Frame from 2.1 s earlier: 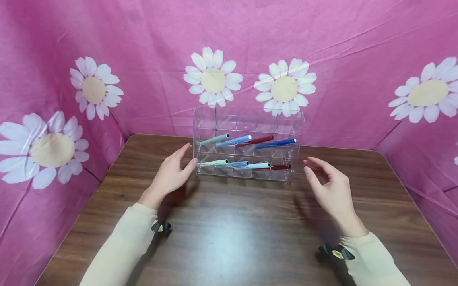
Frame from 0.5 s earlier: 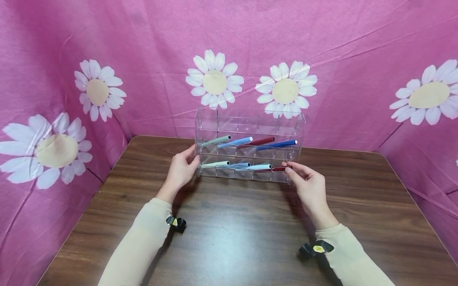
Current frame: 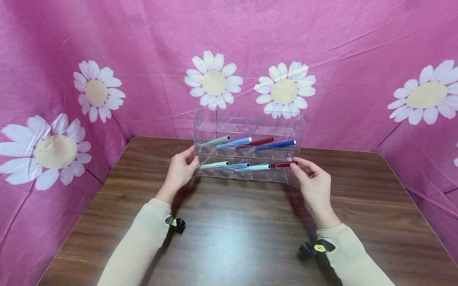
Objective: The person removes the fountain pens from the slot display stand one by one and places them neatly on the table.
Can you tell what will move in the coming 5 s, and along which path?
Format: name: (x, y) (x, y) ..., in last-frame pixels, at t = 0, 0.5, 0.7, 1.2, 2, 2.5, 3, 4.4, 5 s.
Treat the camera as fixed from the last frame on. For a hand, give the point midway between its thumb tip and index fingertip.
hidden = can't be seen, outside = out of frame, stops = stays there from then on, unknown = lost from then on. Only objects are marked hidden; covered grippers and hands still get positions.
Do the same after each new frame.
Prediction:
dark red fountain pen: (278, 166) (286, 161) (292, 161) (304, 166) (308, 179) (305, 185) (302, 192) (298, 199) (292, 198)
right hand: (299, 161) (314, 153) (320, 150) (330, 145) (322, 153) (314, 161) (308, 168) (303, 180) (306, 174)

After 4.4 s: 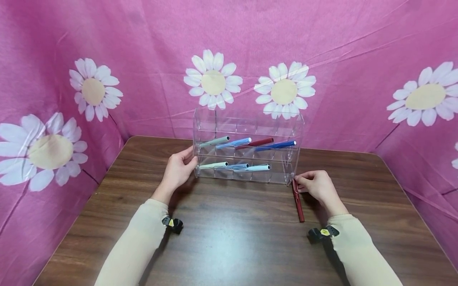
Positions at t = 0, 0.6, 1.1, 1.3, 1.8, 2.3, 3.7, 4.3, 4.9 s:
dark blue fountain pen: (276, 146) (276, 146) (276, 146) (276, 146) (276, 146) (276, 146) (286, 142) (300, 142) (306, 152)
right hand: (303, 181) (305, 175) (311, 163) (311, 159) (309, 149) (305, 145) (313, 134) (330, 129) (336, 132)

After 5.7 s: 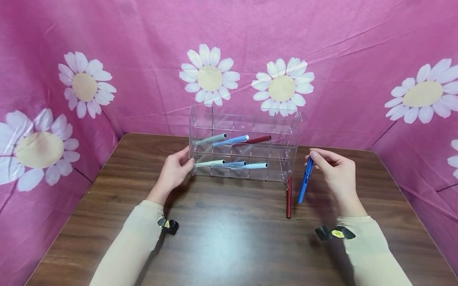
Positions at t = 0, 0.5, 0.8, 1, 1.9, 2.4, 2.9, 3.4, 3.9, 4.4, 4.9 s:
dark blue fountain pen: (306, 179) (305, 188) (305, 192) (303, 196) (297, 198) stops
right hand: (318, 151) (310, 160) (309, 166) (308, 169) (301, 176) (300, 177) (307, 173) (311, 169) (314, 166) (311, 163) (306, 162)

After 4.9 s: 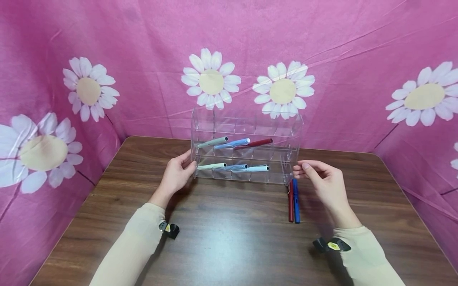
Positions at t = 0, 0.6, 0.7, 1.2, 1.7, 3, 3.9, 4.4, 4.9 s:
pale blue fountain pen: (252, 169) (252, 169) (252, 169) (252, 169) (252, 169) (254, 169) (269, 162) (277, 161) (283, 164)
right hand: (307, 164) (300, 162) (298, 162) (289, 164) (277, 166) (273, 165) (292, 153) (301, 150) (306, 148)

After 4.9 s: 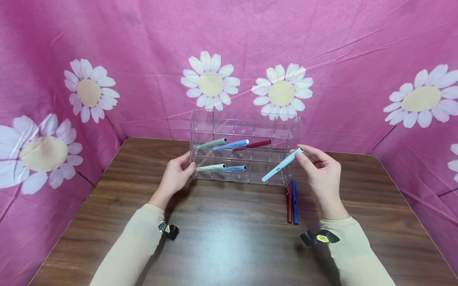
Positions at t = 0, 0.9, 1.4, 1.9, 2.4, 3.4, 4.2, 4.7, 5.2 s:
pale blue fountain pen: (281, 165) (295, 174) (302, 182) (304, 189) (305, 196) (300, 202) stops
right hand: (304, 149) (311, 152) (314, 161) (313, 167) (312, 173) (305, 182) (315, 173) (315, 166) (309, 158)

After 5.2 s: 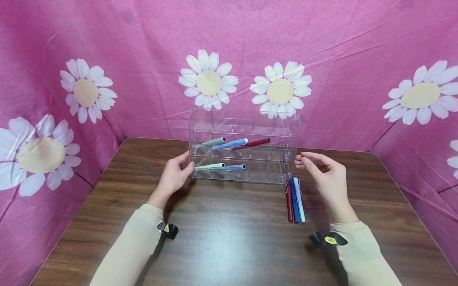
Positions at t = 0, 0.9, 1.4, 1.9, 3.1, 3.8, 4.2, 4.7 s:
dark red fountain pen: (252, 144) (252, 144) (252, 144) (254, 143) (289, 151) (308, 176) (309, 191) (306, 197)
right hand: (308, 156) (283, 145) (272, 141) (275, 138) (311, 130) (321, 151) (317, 166) (313, 174)

